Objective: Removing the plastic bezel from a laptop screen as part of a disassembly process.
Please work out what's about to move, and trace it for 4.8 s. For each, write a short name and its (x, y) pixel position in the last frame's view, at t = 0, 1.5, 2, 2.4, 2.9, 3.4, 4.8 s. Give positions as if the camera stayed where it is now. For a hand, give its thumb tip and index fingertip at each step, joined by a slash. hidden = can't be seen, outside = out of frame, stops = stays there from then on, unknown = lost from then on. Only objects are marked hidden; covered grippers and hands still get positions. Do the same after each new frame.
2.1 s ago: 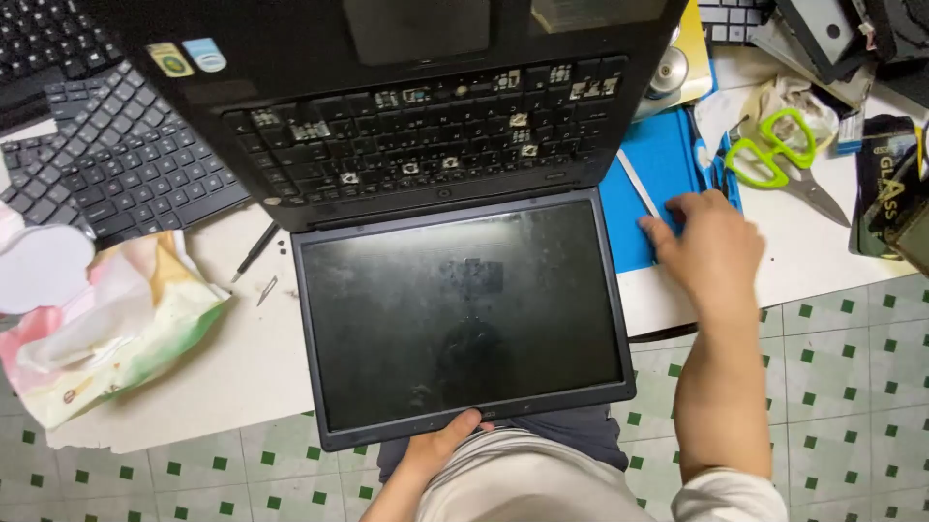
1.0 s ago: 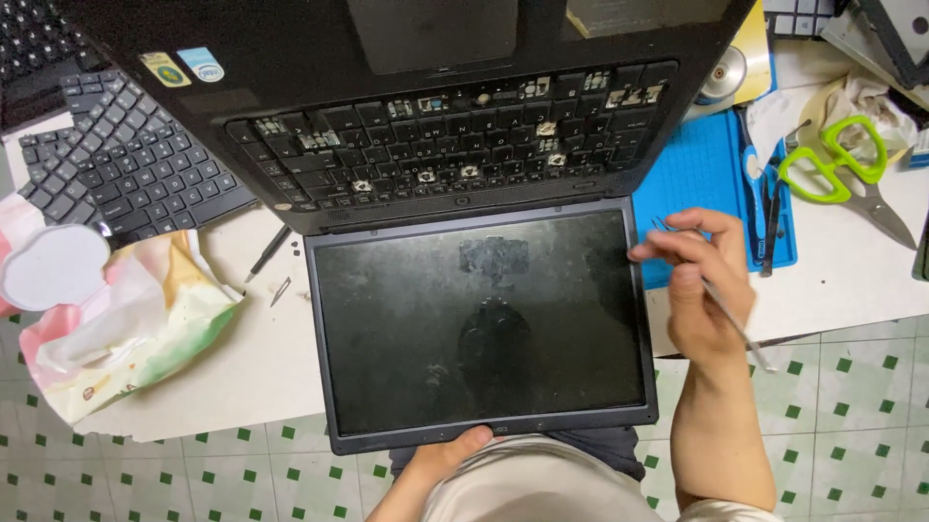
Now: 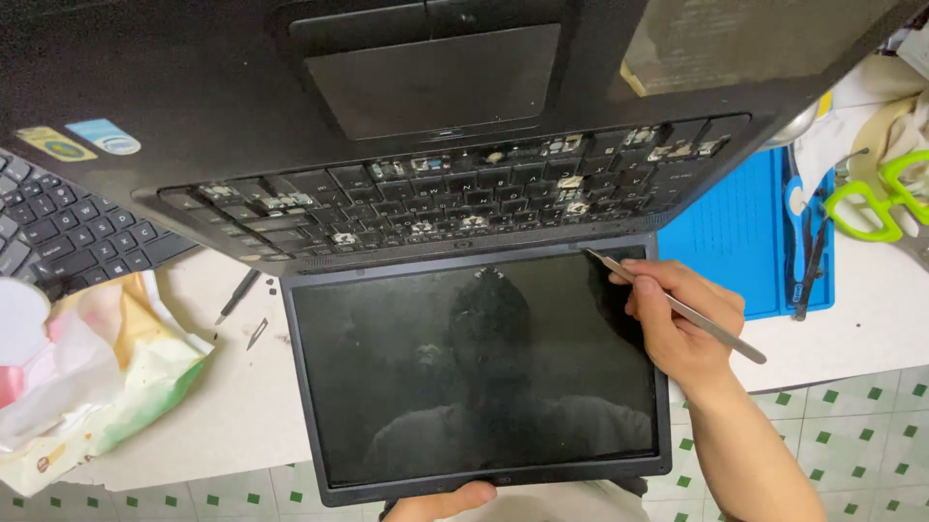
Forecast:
metal tweezers: (676, 304) (699, 251) stops
small metal blade: (257, 334) (257, 334) (257, 334) (274, 328) (443, 350) (604, 259) (587, 250)
left hand: (486, 469)/(471, 448) (502, 471)/(511, 472) (511, 469)/(518, 484) (510, 476)/(524, 474) (499, 485)/(481, 466) (495, 461)/(485, 456) (496, 506)/(506, 462)
right hand: (643, 275)/(628, 271) (756, 314)/(717, 256) (324, 361)/(293, 371) (287, 305)/(298, 307) (464, 337)/(454, 340) (612, 264)/(617, 254) (596, 252)/(595, 255)

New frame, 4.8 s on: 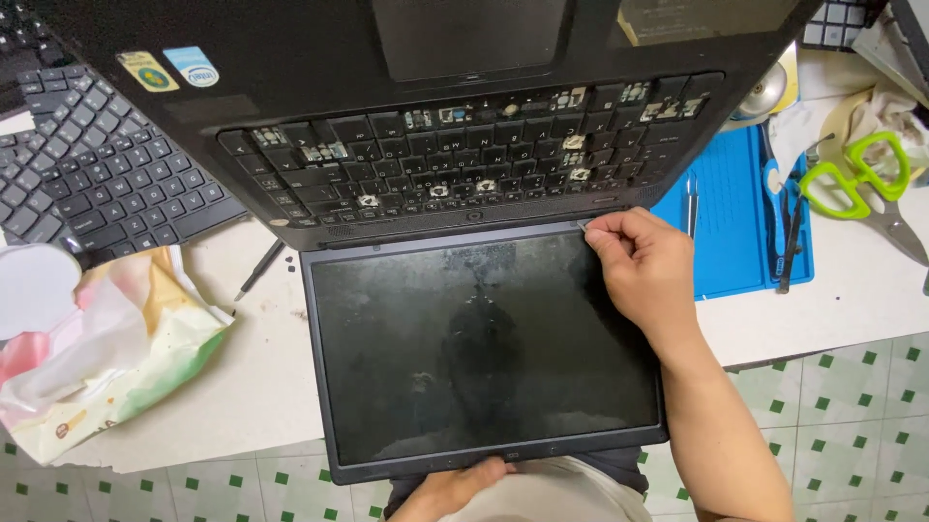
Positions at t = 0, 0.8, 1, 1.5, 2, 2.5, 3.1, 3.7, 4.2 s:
left hand: (501, 479)/(508, 444) (526, 280)/(554, 235) (528, 261)/(552, 226) (528, 255)/(555, 222) (534, 256)/(558, 225) (536, 251)/(559, 223) (534, 254)/(558, 223) stops

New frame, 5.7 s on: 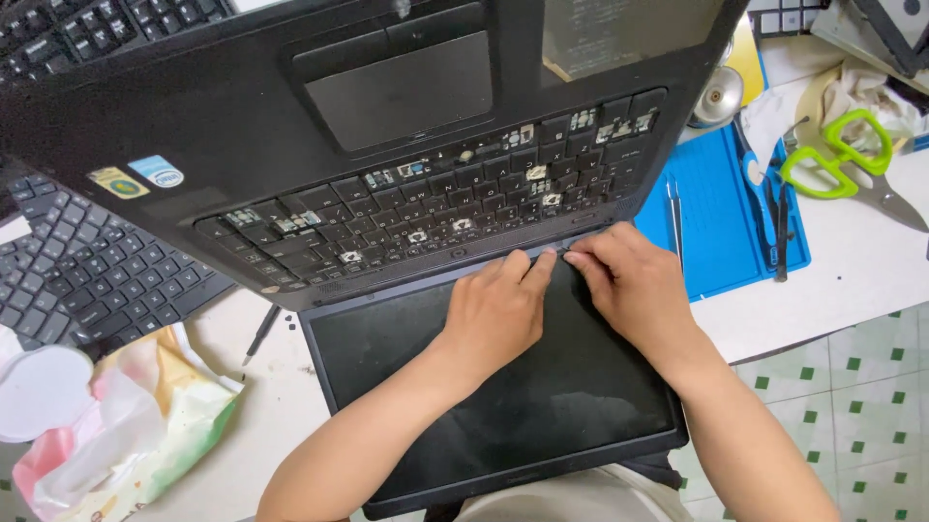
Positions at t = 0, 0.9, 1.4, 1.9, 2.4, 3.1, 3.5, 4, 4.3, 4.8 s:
right hand: (572, 250)/(571, 251) (598, 253)/(585, 253) (600, 247)/(580, 248) (606, 245)/(587, 248) (601, 249)/(581, 251) (578, 256)/(568, 255) (574, 259)/(573, 263) (575, 260)/(575, 263) (590, 252)/(572, 247) (582, 267)/(578, 269)

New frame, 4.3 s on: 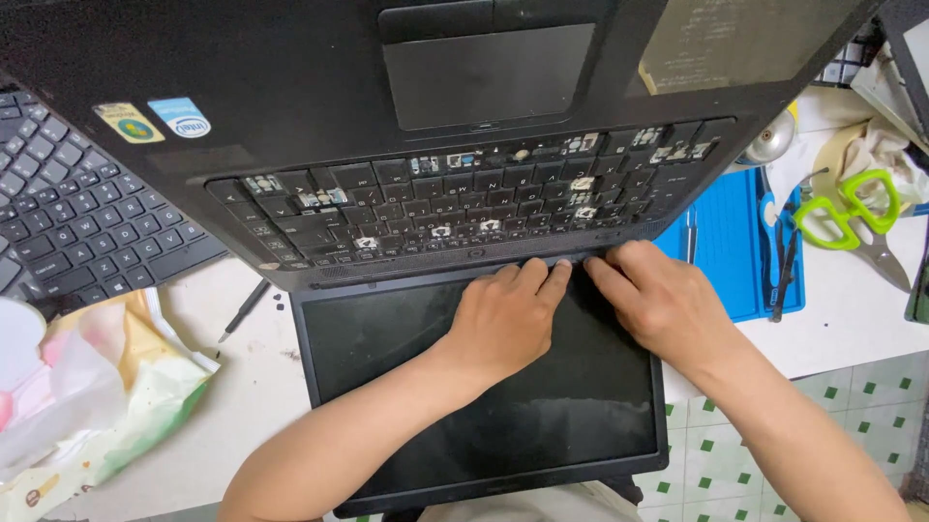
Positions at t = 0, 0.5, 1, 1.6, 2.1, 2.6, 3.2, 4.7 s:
metal tweezers: (691, 242) (691, 242) (691, 242) (691, 242) (691, 242) (691, 242) (714, 257) (663, 271)
small metal blade: (581, 261) (579, 265) (577, 265) (624, 283) (719, 271) hidden hidden hidden
right hand: (610, 271)/(591, 262) (599, 284)/(592, 286) (592, 285)/(596, 290) (639, 305)/(631, 288) (720, 282)/(726, 276) (694, 273)/(709, 263) (709, 272)/(714, 278) (703, 276)/(714, 277)

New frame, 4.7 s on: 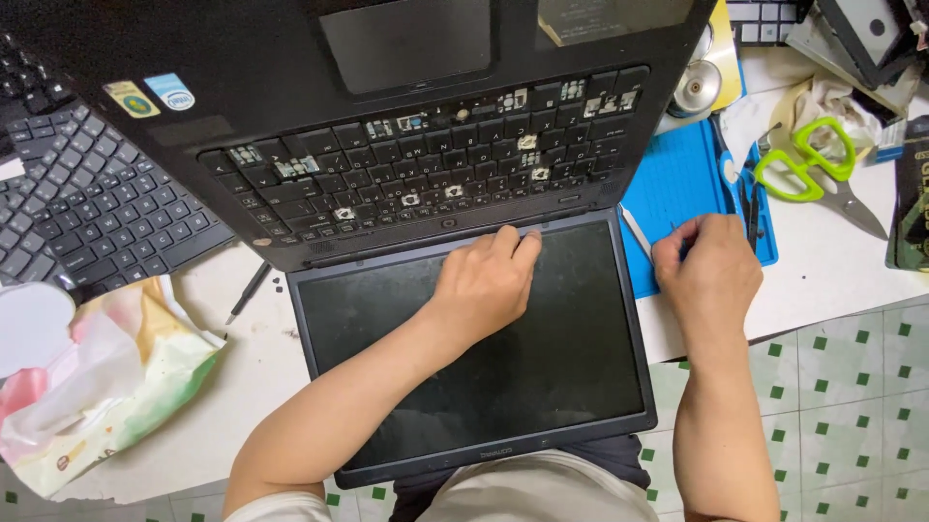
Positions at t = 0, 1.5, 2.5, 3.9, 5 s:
metal tweezers: (639, 235) hidden hidden (652, 262) (652, 262)
right hand: (678, 237)/(689, 237) (566, 228)/(564, 226) (563, 231)/(566, 233) (559, 230)/(562, 233) (558, 223)/(561, 231)

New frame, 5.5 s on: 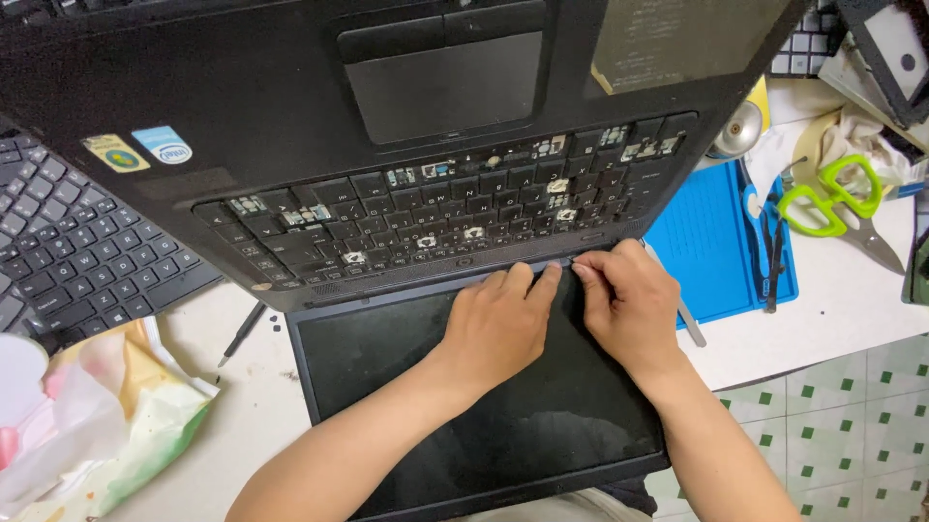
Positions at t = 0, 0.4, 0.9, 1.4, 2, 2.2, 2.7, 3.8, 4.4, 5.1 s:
right hand: (580, 260)/(577, 263) (579, 258)/(578, 262) (577, 256)/(577, 261) (588, 271)/(594, 272) (581, 271)/(579, 274) (580, 271)/(578, 274) (578, 270)/(578, 274) (583, 277)/(588, 284) (581, 272)/(578, 266) (577, 278)/(594, 295)

